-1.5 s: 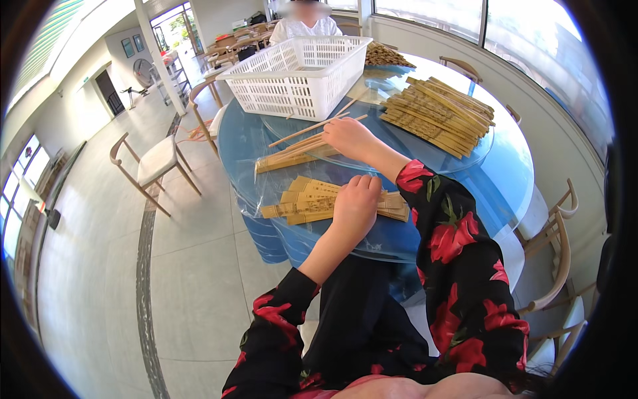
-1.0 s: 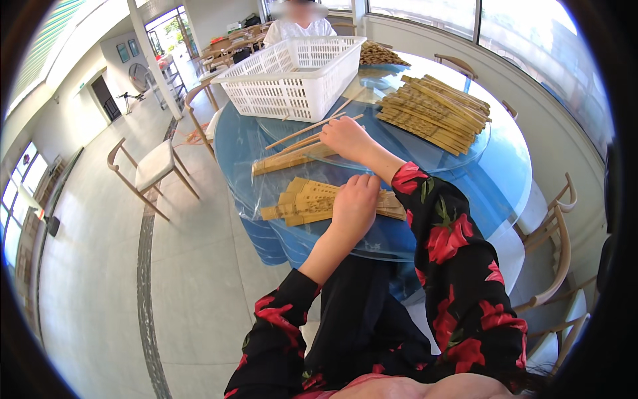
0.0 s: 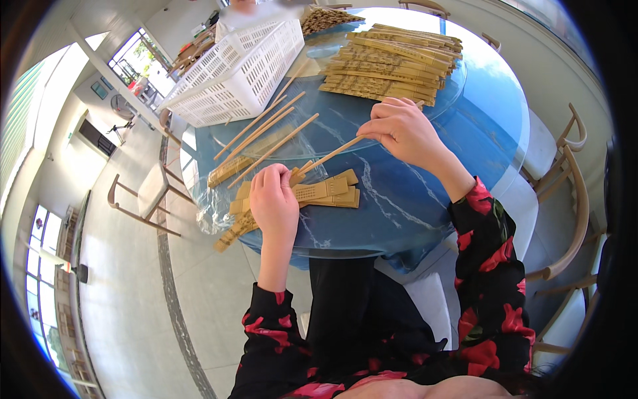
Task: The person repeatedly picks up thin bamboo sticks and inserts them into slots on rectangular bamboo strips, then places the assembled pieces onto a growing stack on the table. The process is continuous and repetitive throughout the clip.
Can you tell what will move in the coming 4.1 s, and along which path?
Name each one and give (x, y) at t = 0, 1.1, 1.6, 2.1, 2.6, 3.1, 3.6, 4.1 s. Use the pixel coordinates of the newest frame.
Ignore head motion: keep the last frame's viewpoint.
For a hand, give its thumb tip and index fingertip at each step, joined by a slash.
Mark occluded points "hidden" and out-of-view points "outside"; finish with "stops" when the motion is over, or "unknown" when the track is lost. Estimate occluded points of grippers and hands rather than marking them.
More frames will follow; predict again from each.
thin bamboo stick: (359, 140) (360, 145) (335, 176) (317, 180) hidden hidden hidden hidden
printed tan paper sleeve: (261, 207) (266, 209) (275, 199) (282, 199) (287, 195) (276, 191) (277, 187) (332, 86)
left hand: (285, 172)/(283, 173) (298, 173)/(296, 175) (311, 178)/(310, 177) (306, 175)/(304, 176) (313, 180)/(311, 181) (318, 184)/(319, 183) (318, 185)/(320, 181) (314, 178)/(317, 171)
right hand: (369, 136)/(364, 134) (372, 140)/(367, 140) (335, 181)/(336, 173) (350, 162)/(356, 167) (342, 184)/(341, 189) (335, 192)/(331, 186) (329, 196)/(330, 188) (379, 91)/(372, 89)

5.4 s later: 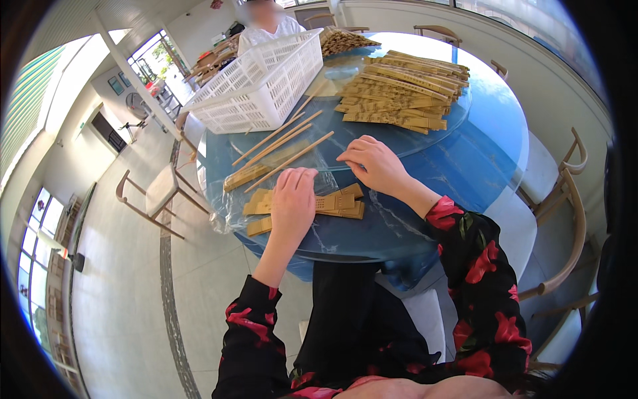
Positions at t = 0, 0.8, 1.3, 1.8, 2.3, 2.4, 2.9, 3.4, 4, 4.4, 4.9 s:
thin bamboo stick: (290, 161) (359, 149) (356, 156) (343, 178) (344, 176) (343, 176) (344, 177) (341, 179) (343, 161) (348, 148) (338, 165)
printed tan paper sleeve: hidden (308, 205) (304, 205) (305, 206) (305, 205) (305, 205) (305, 205) (301, 205) (261, 203) (302, 187) (294, 182)
left hand: (307, 184)/(309, 172) (307, 201)/(299, 189) (306, 208)/(308, 199) (302, 202)/(304, 197) (305, 206)/(306, 199) (305, 206)/(306, 199) (303, 204)/(305, 197) (301, 204)/(304, 197) (270, 195)/(268, 194) (267, 183)/(267, 180) (291, 182)/(292, 178)
right hand: (350, 162)/(343, 160) (362, 155)/(357, 150) (356, 161)/(355, 158) (342, 191)/(346, 184) (345, 185)/(347, 180) (345, 184)/(346, 180) (346, 186)/(346, 181) (343, 199)/(343, 184) (341, 176)/(342, 164) (340, 161)/(343, 153) (338, 182)/(343, 180)

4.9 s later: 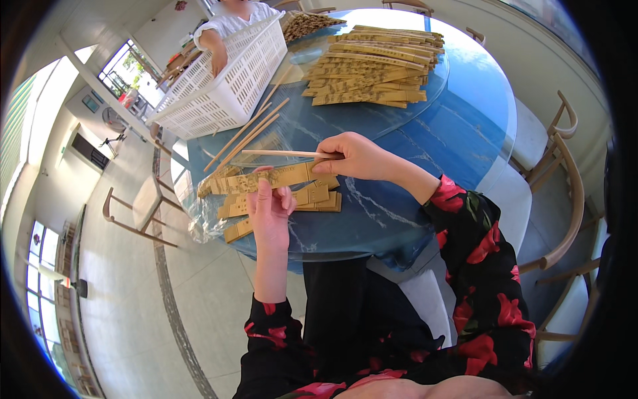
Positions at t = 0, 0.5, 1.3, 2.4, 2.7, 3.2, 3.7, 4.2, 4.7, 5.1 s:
thin bamboo stick: (311, 155) (306, 179) (313, 176) (314, 174) (313, 171) (325, 158) (372, 148) (370, 151) (320, 166) (326, 165)
printed tan paper sleeve: (267, 179) (278, 193) (281, 198) (276, 199) (277, 198) (276, 197) (277, 197) (279, 197) (287, 199) (288, 198)
left hand: (263, 180)/(265, 175) (295, 188)/(298, 191) (307, 190)/(310, 193) (314, 196)/(310, 177) (314, 193)/(307, 174) (313, 191)/(309, 172) (310, 187)/(307, 168) (313, 189)/(308, 170) (329, 198)/(320, 167) (328, 197)/(313, 193)
right hand: (313, 173)/(319, 170) (323, 186)/(320, 194) (323, 186)/(326, 184) (320, 182)/(323, 178) (320, 180)/(322, 175) (326, 162)/(328, 159) (371, 146)/(366, 149) (368, 151)/(367, 154) (329, 180)/(337, 179) (333, 183)/(337, 180)

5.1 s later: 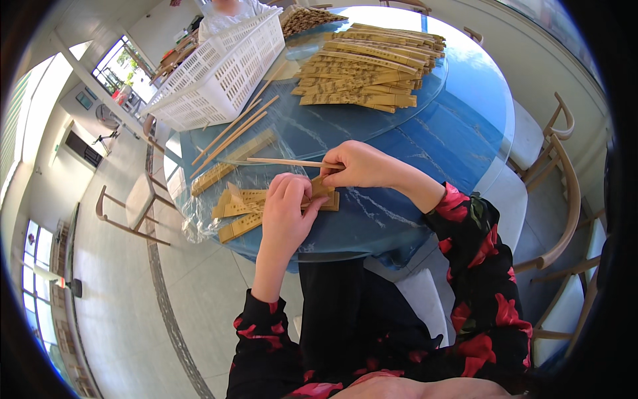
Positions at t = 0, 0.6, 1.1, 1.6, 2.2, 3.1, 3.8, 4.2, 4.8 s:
thin bamboo stick: (318, 165) (319, 164) (321, 173) (323, 172) (355, 158) (330, 171) (316, 184) (310, 173) hidden
printed tan paper sleeve: (279, 198) (281, 197) (281, 197) (281, 198) (266, 205) (264, 209) (273, 201) (270, 187) (265, 184)
left hand: (321, 197)/(305, 193) (314, 193)/(306, 181) (318, 196)/(314, 178) (314, 194)/(310, 179) (301, 186)/(294, 175) (298, 191)/(295, 166) (306, 191)/(307, 182) (302, 185)/(301, 176) (288, 185)/(288, 180)
right hand: (325, 183)/(330, 180) (323, 183)/(325, 177) (325, 185)/(327, 184) (322, 180)/(325, 181) (368, 153)/(365, 162) (353, 163)/(350, 166) (344, 177)/(340, 176) (336, 169)/(335, 171) (328, 176)/(334, 178)

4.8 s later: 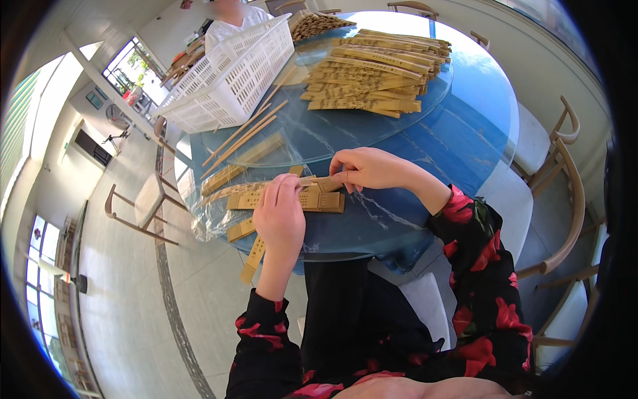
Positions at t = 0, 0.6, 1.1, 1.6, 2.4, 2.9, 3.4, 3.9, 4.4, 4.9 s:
thin bamboo stick: (239, 145) (239, 145) (239, 145) (239, 145) (239, 145) (247, 146) (256, 122) (377, 125) (384, 138) (379, 153)
printed tan paper sleeve: hidden hidden hidden hidden (293, 197) (302, 195) (291, 195) (275, 197) (276, 198) (282, 199)
left hand: (294, 188)/(294, 183) (285, 188)/(285, 183) (304, 194)/(307, 187) (309, 191)/(307, 185) (335, 189)/(325, 181) (348, 188)/(343, 178) (339, 191)/(327, 175) (313, 186)/(302, 172) (308, 187)/(299, 173) (315, 192)/(306, 176)
right hand: (333, 179)/(339, 181) (332, 168)/(340, 179) (329, 192)/(326, 197) (330, 178)/(330, 183) (289, 134)/(290, 128) (251, 143)/(250, 143) (278, 121)/(263, 115) (372, 129)/(370, 127) (373, 148)/(373, 144) (361, 168)/(360, 163)

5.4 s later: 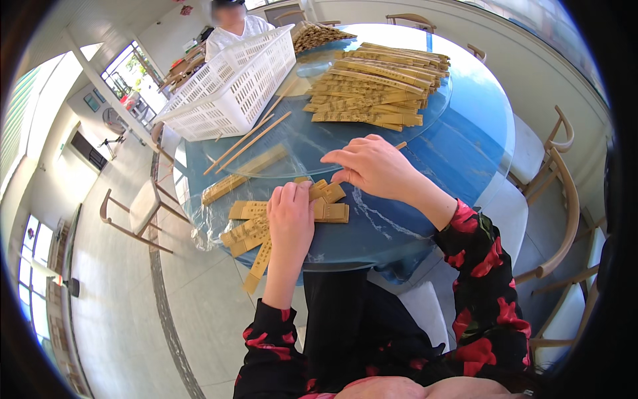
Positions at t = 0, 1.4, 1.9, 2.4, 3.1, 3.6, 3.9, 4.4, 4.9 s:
printed tan paper sleeve: (278, 211) (286, 212) (298, 199) (299, 200) (294, 203) (369, 89) (386, 61) (393, 58) (393, 58)
left hand: (311, 202)/(308, 183) (315, 199)/(314, 181) (310, 199)/(305, 187) (310, 201)/(308, 191) (314, 199)/(309, 182) (325, 201)/(322, 186) (327, 204)/(323, 188) (326, 206)/(322, 192) (332, 206)/(331, 195)
right hand: (337, 174)/(332, 159) (335, 183)/(317, 187) (345, 167)/(321, 176) (346, 176)/(329, 174) (332, 176)/(338, 189) (408, 86)/(406, 98) (425, 68)/(418, 64) (374, 111)/(374, 96) (357, 121)/(356, 108)

